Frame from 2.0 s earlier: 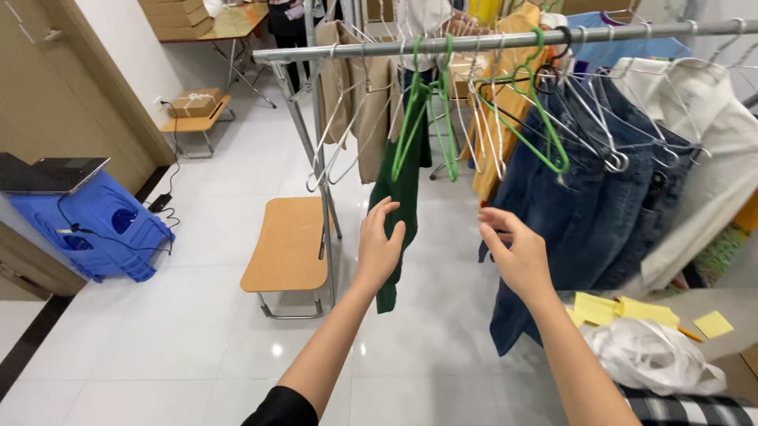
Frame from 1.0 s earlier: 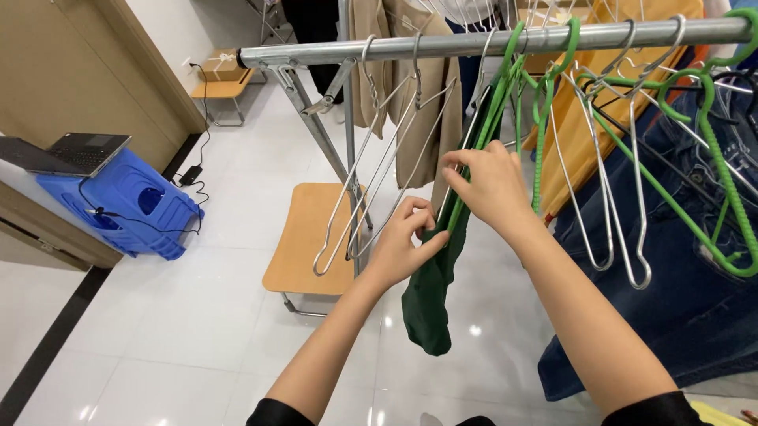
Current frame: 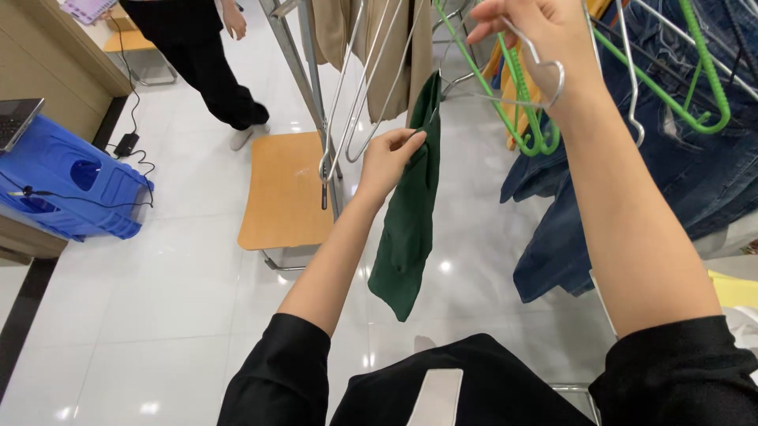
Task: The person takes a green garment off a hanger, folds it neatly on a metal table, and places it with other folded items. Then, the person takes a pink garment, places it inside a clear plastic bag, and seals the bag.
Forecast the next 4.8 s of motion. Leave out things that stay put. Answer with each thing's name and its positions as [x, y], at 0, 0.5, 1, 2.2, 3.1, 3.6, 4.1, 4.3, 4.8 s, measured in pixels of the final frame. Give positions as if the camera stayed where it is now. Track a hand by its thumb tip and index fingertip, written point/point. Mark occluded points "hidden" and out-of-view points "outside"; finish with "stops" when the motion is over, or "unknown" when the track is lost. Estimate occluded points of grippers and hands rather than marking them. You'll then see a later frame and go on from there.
dark green shirt: [410, 213] [413, 260] [436, 382] outside outside outside outside outside outside
silver wire hanger: [503, 77] [481, 128] hidden hidden hidden hidden hidden hidden hidden
left hand: [423, 135]/[425, 142] [423, 179]/[425, 182] [470, 328]/[469, 328] outside outside outside outside outside outside
right hand: outside/[479, 16] [497, 93]/[478, 90] [484, 349]/[490, 351] outside outside outside outside outside outside

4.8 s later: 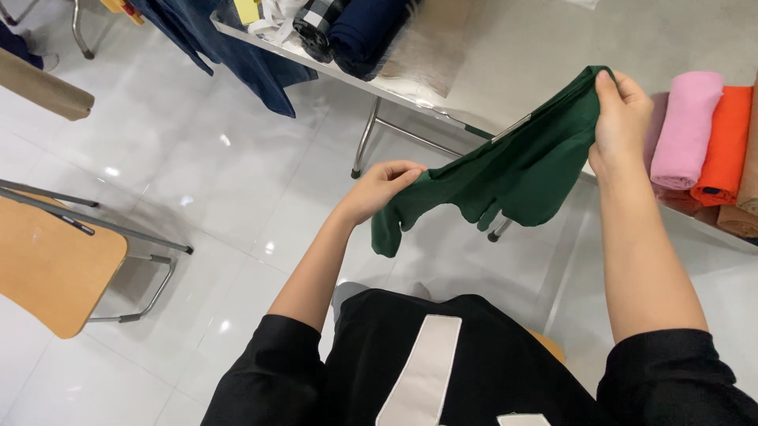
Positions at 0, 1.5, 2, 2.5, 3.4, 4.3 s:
dark green shirt: [503, 168] [453, 170] [440, 181] [424, 221] [434, 212] [458, 179]
left hand: [418, 171]/[430, 178] [367, 141]/[356, 155] [376, 141]/[376, 144] [437, 153]/[437, 149] [444, 154]/[448, 139] [410, 156]/[420, 150]
right hand: [600, 75]/[593, 72] [537, 80]/[534, 84] [507, 127]/[505, 134] [439, 146]/[437, 158] [456, 144]/[462, 140] [460, 88]/[473, 97]

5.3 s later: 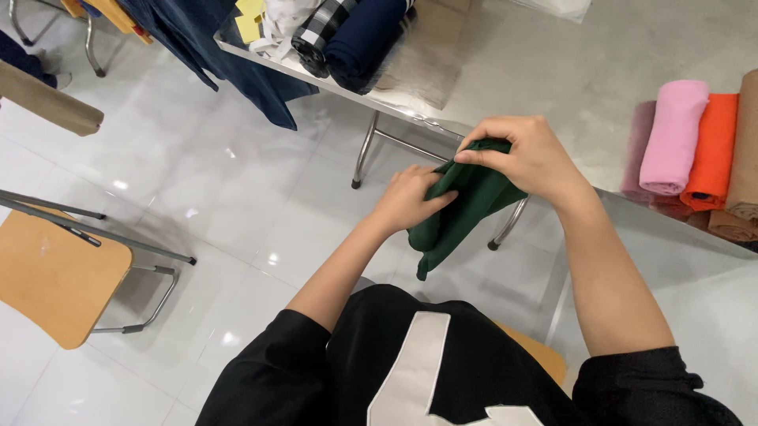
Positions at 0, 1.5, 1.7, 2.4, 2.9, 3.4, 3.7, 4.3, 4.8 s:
dark green shirt: [464, 204] [491, 191] [508, 213] [538, 242] [572, 283] [580, 309] [570, 290] [601, 248] [727, 150]
left hand: [455, 196]/[443, 195] [451, 190]/[429, 187] [444, 201]/[433, 203] [489, 244]/[495, 227] [527, 244]/[527, 242] [489, 215]/[491, 212] [494, 198]/[500, 195] [509, 136]/[520, 133] outside
right hand: [456, 155]/[460, 149] [539, 133]/[544, 141] [575, 156]/[579, 162] [598, 177]/[602, 185] [657, 236]/[660, 244] [693, 314]/[698, 309] [708, 364]/[716, 357] outside outside

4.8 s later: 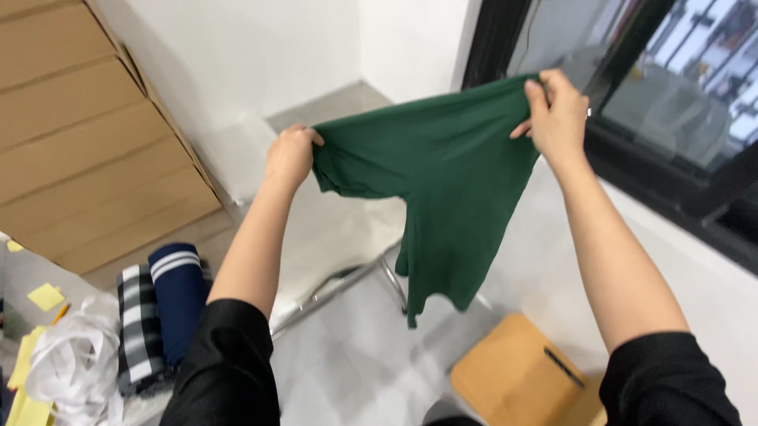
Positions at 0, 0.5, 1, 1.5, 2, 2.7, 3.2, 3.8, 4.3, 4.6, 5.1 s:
dark green shirt: [450, 178] [392, 99] [341, 10] outside [328, 141] [333, 176] [340, 167] [338, 175] [341, 178] [340, 174] [339, 167]
left hand: [299, 148]/[321, 143] [246, 34]/[245, 45] outside outside [249, 144]/[245, 141] [249, 197]/[239, 198] [353, 229]/[360, 211] [298, 249]/[311, 238] [307, 246]/[311, 245] [306, 241]/[308, 241] [312, 236]/[308, 230]
right hand: [529, 83]/[530, 90] outside outside outside [342, 182]/[339, 177] [341, 261]/[338, 257] [342, 261]/[339, 256] [374, 256]/[368, 236] [382, 253]/[374, 247] [380, 242]/[379, 239] [377, 233]/[374, 230]

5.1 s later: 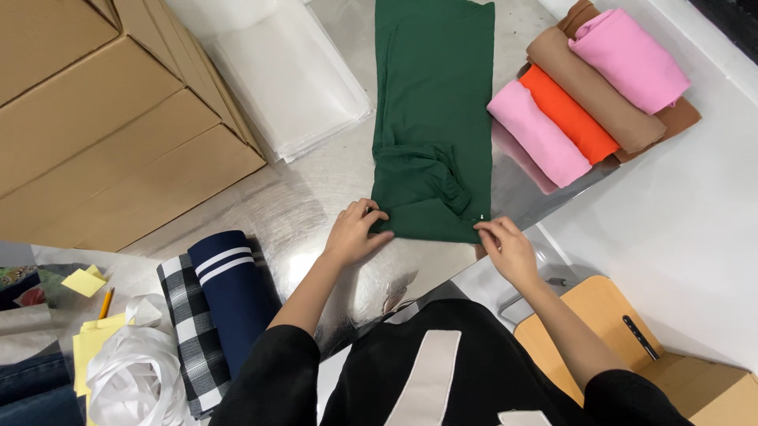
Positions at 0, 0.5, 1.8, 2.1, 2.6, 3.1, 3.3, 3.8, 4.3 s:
dark green shirt: [432, 128] [430, 135] [425, 143] [424, 139] [428, 139] [427, 151] [428, 151] [431, 159] [425, 172]
left hand: [391, 233]/[385, 220] [375, 227]/[373, 226] [394, 246]/[392, 237] [395, 224]/[390, 220] [400, 236]/[397, 226] [394, 225]/[384, 222] [404, 232]/[392, 220] [407, 226]/[398, 225] [402, 235]/[389, 233]
right hand: [481, 234]/[476, 228] [485, 235]/[486, 235] [434, 233]/[428, 230] [430, 241]/[425, 229] [434, 227]/[433, 224] [429, 246]/[428, 231] [446, 246]/[442, 229] [459, 233]/[461, 217] [439, 243]/[434, 234]

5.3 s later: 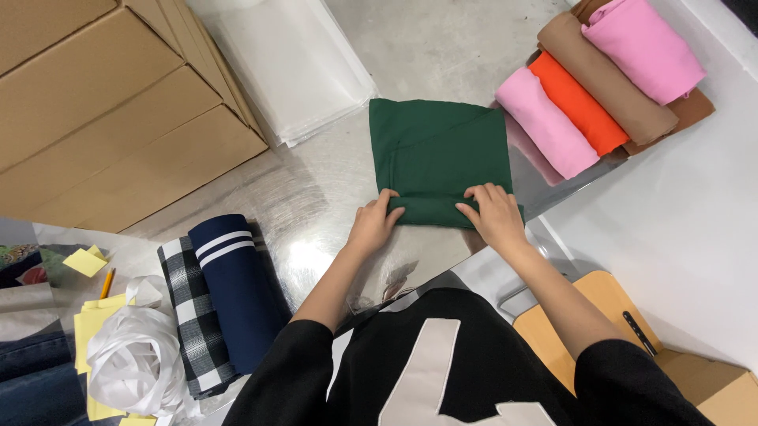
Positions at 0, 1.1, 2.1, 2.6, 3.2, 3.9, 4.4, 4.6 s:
dark green shirt: [442, 163] [426, 170] [417, 144] [412, 129] [414, 160] [562, 128] [596, 92] [584, 92]
left hand: [403, 210]/[398, 199] [414, 198]/[409, 190] [406, 154]/[401, 150] [396, 135]/[386, 130] [422, 143]/[411, 156] [546, 74]/[517, 93] [544, 58]/[537, 62] [531, 52]/[523, 56]
right hand: [459, 206]/[467, 196] [442, 210]/[441, 194] [432, 143]/[430, 134] [425, 131]/[424, 127] [431, 159]/[430, 160] [575, 160]/[581, 127] [640, 130]/[642, 85] [629, 126]/[633, 84]

